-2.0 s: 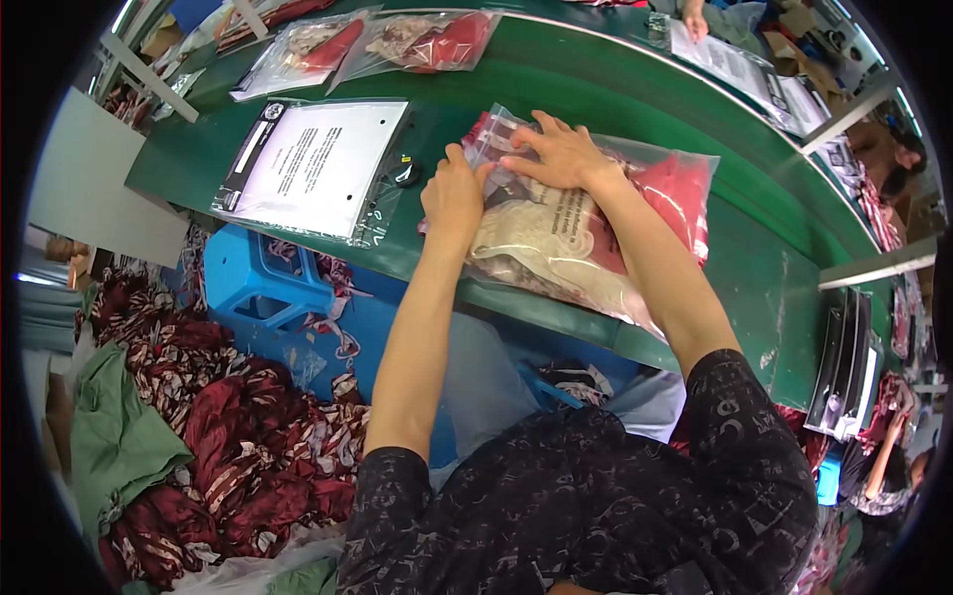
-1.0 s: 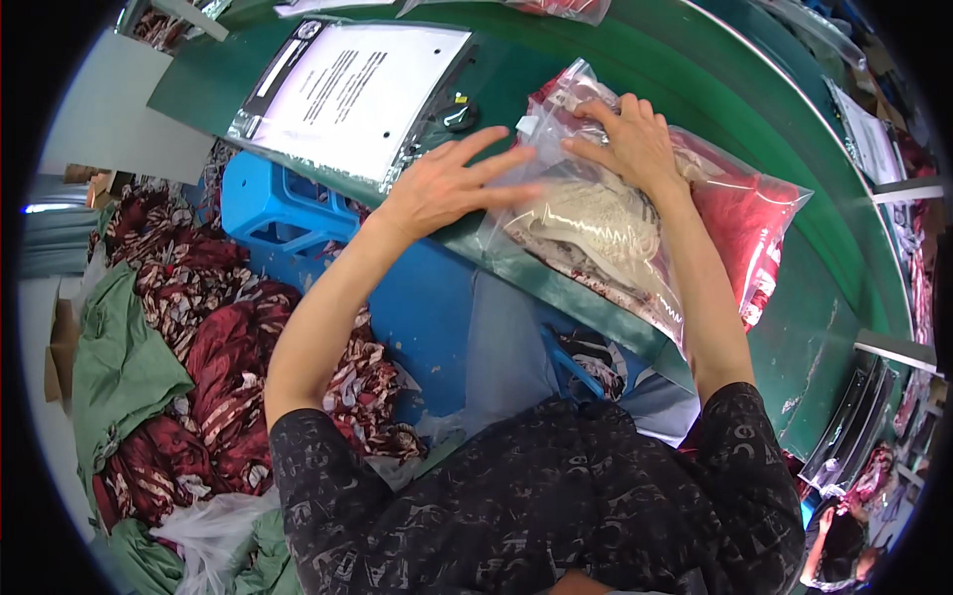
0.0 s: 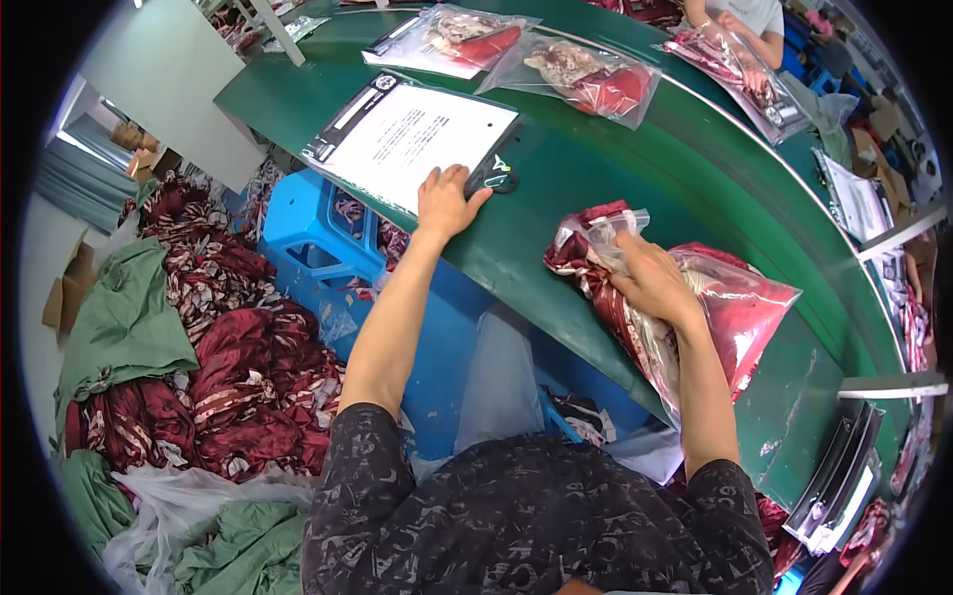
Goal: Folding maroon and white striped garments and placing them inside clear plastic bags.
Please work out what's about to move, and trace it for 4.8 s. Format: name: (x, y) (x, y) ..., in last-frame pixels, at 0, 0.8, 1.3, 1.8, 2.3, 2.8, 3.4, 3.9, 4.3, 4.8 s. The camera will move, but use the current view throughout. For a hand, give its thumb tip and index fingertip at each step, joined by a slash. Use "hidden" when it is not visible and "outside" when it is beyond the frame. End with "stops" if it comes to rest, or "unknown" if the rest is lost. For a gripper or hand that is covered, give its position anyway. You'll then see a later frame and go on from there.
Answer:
maroon striped garment bundled with a clear accessory pouch: (663, 297) (688, 330) (668, 343) (642, 362) (621, 335) (609, 335) (601, 342) (613, 343) (601, 312) (566, 217)
clear plastic bag with black header and white insert: (414, 144) (503, 220) (527, 222) (494, 220) (501, 193) (540, 175) (568, 173) (563, 202) (528, 236) (454, 234)
left hand: (491, 192)/(463, 171) (543, 280)/(545, 267) (542, 223)/(556, 227) (556, 235)/(574, 234) (537, 269)/(520, 240) (509, 261)/(492, 256) (508, 264)/(505, 258) (536, 286)/(524, 281) (557, 331)/(548, 320) (549, 319)/(533, 271)
right hand: (624, 276)/(620, 244) (650, 285)/(643, 257) (618, 283)/(614, 253) (606, 287)/(599, 265) (577, 226)/(569, 210) (570, 226)/(568, 212) (565, 244)/(557, 220) (593, 238)/(603, 207) (554, 192)/(563, 187) (531, 154)/(552, 153)

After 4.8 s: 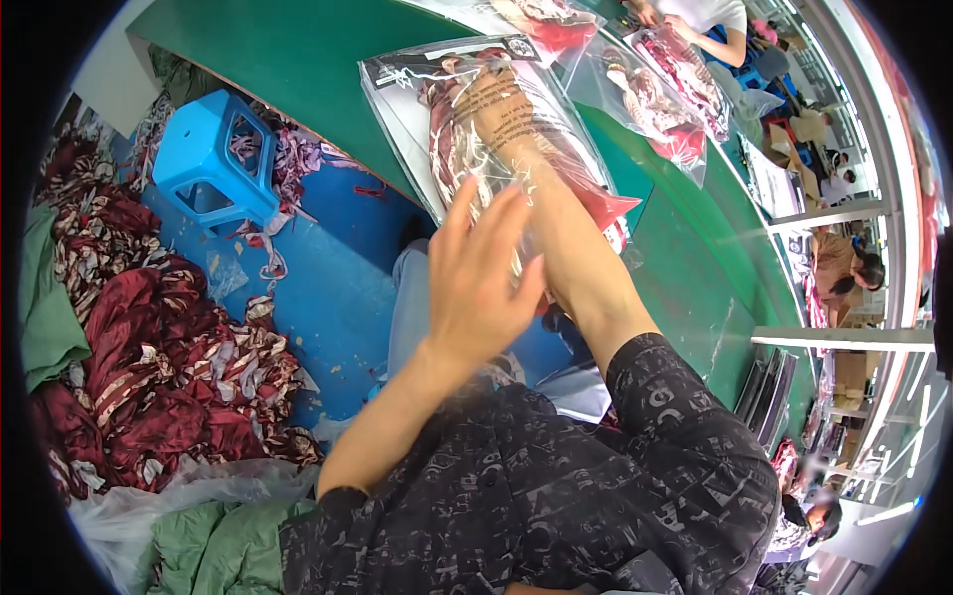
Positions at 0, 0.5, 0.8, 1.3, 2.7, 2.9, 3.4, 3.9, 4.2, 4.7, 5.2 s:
maroon striped garment bundled with a clear accessory pouch: (499, 156) (482, 179) (507, 160) (504, 176) (540, 186) (559, 211) (541, 236) (511, 263) (459, 169) (466, 151) (456, 142)
clear plastic bag with black header and white insert: (484, 141) (482, 148) (514, 144) (515, 163) (537, 172) (564, 194) (538, 216) (508, 242) (454, 156) (460, 134) (452, 129)
left hand: (521, 254)/(518, 200) (586, 210)/(597, 192) (600, 252)/(611, 231) (521, 251)/(529, 216) (528, 282)/(543, 251) (515, 288)/(533, 258) (467, 274)/(466, 257) (408, 327)/(418, 303) (383, 211)/(404, 204) (419, 250)/(428, 218) (420, 205)/(411, 193)
right hand: (473, 90)/(494, 92) (460, 94)/(475, 101) (472, 74)/(492, 73) (512, 91)/(527, 81) (467, 136)/(485, 113) (494, 164)/(506, 142) (600, 295)/(610, 277) (620, 301)/(616, 289) (576, 151)/(579, 148) (555, 224)/(550, 198) (535, 191)/(527, 173)

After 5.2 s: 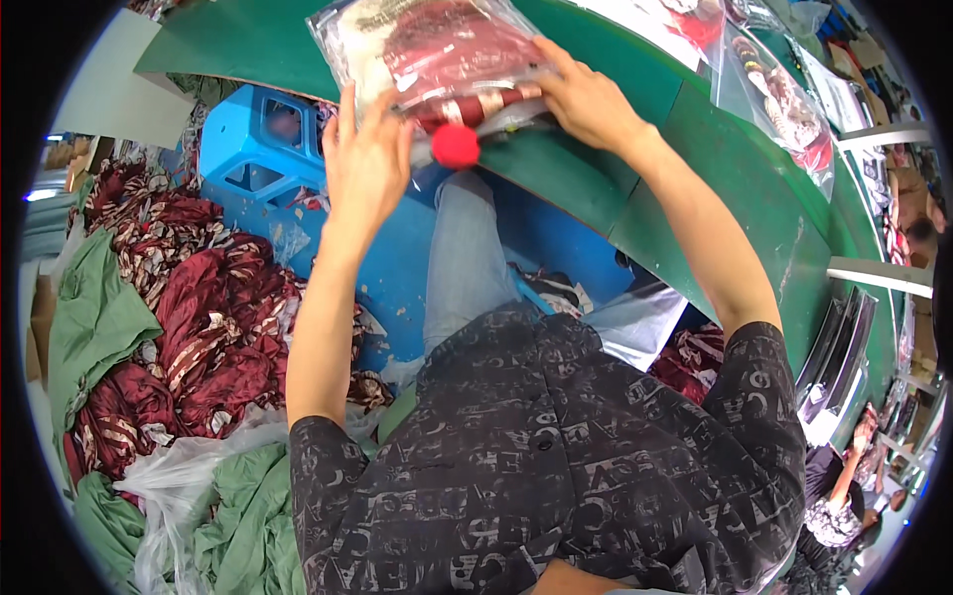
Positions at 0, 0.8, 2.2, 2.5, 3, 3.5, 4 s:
maroon striped garment bundled with a clear accessory pouch: (439, 62) (436, 64) (457, 55) (450, 62) (469, 63) (475, 54) (455, 67)
clear plastic bag with black header and white insert: (432, 52) (431, 54) (454, 54) (445, 65) (462, 63) (468, 49) (444, 66)
left hand: (411, 128)/(402, 119) (409, 125)/(400, 105) (428, 129)/(416, 113) (423, 107)/(417, 100) (415, 96)/(410, 94) (403, 122)/(419, 102) (479, 138)/(487, 98)
right hand: (545, 97)/(533, 79) (494, 107)/(480, 87) (458, 120)/(482, 111) (471, 106)/(472, 96) (497, 163)/(474, 127) (504, 144)/(519, 102) (517, 81)/(517, 96)

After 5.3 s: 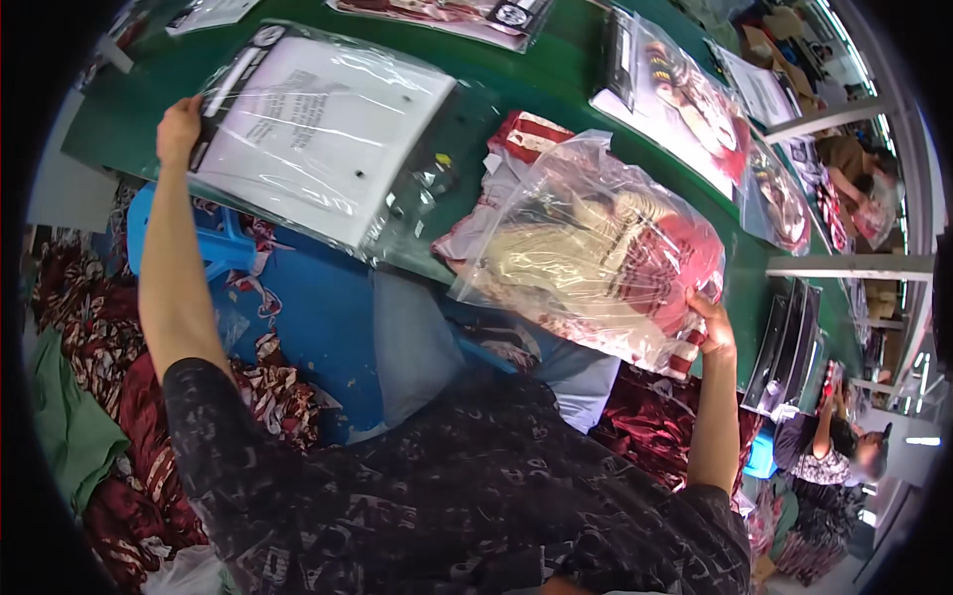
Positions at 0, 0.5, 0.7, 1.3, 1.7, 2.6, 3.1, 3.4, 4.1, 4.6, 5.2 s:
maroon striped garment with red pom-pom: (558, 238) (593, 244) (631, 278) (631, 278) (631, 278) (602, 251) (606, 275) (596, 275) (589, 263) (585, 255) (567, 256)
clear pouch with cream and red accessory: (596, 250) (605, 233) (614, 245) (729, 291) (800, 364) (726, 352) (603, 273) (610, 265) (607, 240) (595, 233) (577, 247)
clear plastic bag with black header and white insert: (325, 141) (308, 128) stops
left hand: (196, 97)/(190, 103) (510, 129)/(501, 124) (559, 148)/(542, 156) (824, 234)/(817, 231) (867, 382)/(873, 352) (613, 190)/(602, 170) (618, 173)/(587, 179) (592, 207)/(574, 189) (536, 235)/(507, 203) (485, 142)/(467, 149) (473, 163)/(459, 168)
right hand: (689, 291)/(684, 283) (702, 265)/(693, 258) (716, 266)/(707, 257) (724, 268)/(712, 260) (770, 379)/(780, 340) (775, 343)/(773, 340) (698, 220)/(717, 188) (712, 311)/(698, 310) (609, 114)/(627, 97) (587, 122)/(603, 126) (555, 154)/(574, 136)

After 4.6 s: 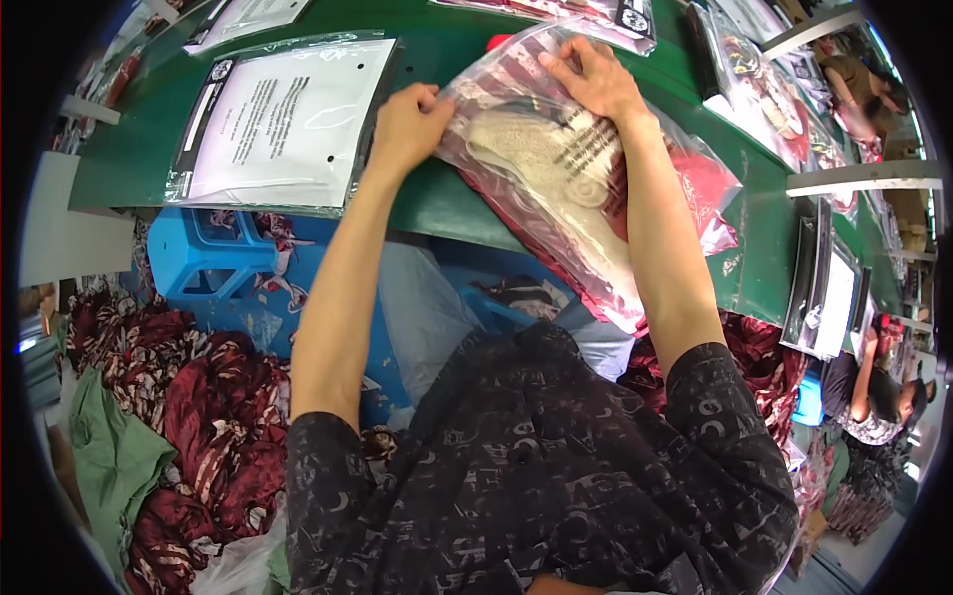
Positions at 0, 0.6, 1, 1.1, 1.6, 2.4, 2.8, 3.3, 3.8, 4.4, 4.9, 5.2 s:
maroon striped garment with red pom-pom: (573, 186) (552, 189) (559, 180) (562, 175) (549, 183) (630, 171) (518, 224) (441, 165) (432, 173) (526, 155) (519, 138) (510, 126)
clear pouch with cream and red accessory: (581, 164) (565, 180) (560, 178) (566, 177) (607, 176) (680, 173) (580, 194) (480, 134) (475, 137) (566, 139) (537, 113) (525, 102)
clear plastic bag with black header and white insert: (283, 123) (283, 123) (283, 123) (283, 123) (283, 123) (326, 130) (313, 110) (306, 97) (352, 106) (471, 124) (445, 119) (479, 114)
left hand: (446, 95)/(431, 105) (439, 117)/(426, 124) (376, 103)/(422, 86) (396, 92)/(449, 97) (487, 95)/(478, 105) (366, 180)/(361, 169) (345, 133)/(345, 123) (355, 181)/(345, 165) (394, 216)/(398, 216) (509, 303)/(510, 296) (523, 173)/(522, 144) (581, 193)/(592, 167)
right hand: (548, 55)/(570, 57) (525, 92)/(543, 73) (521, 89)/(537, 68) (525, 87)/(541, 65) (500, 97)/(527, 76) (633, 86)/(627, 48) (432, 143)/(428, 127) (314, 97)/(304, 83) (347, 59)/(348, 38) (459, 63)/(456, 44) (434, 63)/(438, 51) (418, 87)/(417, 66)

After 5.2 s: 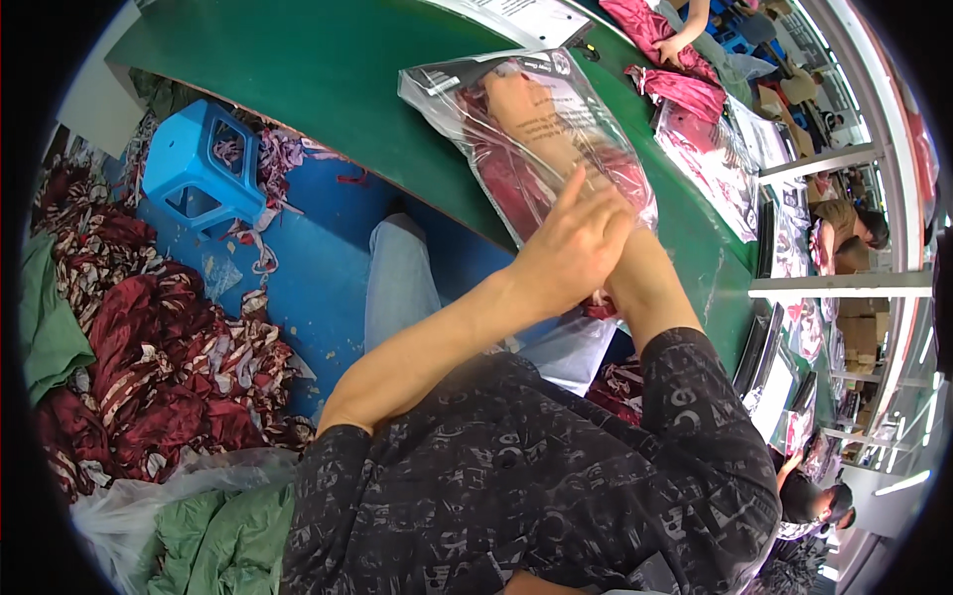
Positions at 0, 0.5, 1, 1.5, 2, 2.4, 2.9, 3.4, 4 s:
maroon striped garment with red pom-pom: (543, 171) (531, 165) (567, 209) (556, 239) (563, 240) (565, 245) (572, 250) (586, 241) (572, 235)
clear pouch with cream and red accessory: (563, 156) (551, 157) (586, 201) (578, 230) (587, 228) (587, 231) (595, 235) (605, 227) (589, 218)
clear plastic bag with black header and white insert: (536, 149) (530, 151) (577, 187) (563, 218) (573, 218) (574, 222) (573, 229) (582, 221) (576, 215)
left hand: (609, 230)/(625, 212) (585, 229)/(595, 211) (625, 295)/(633, 265) (480, 167)/(485, 179) (476, 176)/(484, 193) (479, 177)/(487, 197) (480, 176)/(493, 194) (483, 175)/(497, 191) (469, 175)/(484, 187)
right hand: (484, 108)/(490, 91) (518, 102)/(520, 79) (570, 99)/(579, 99) (590, 107)/(602, 115) (578, 122)/(597, 121) (578, 121)/(600, 121) (553, 151)/(577, 140) (504, 175)/(522, 155) (534, 149)/(557, 125)

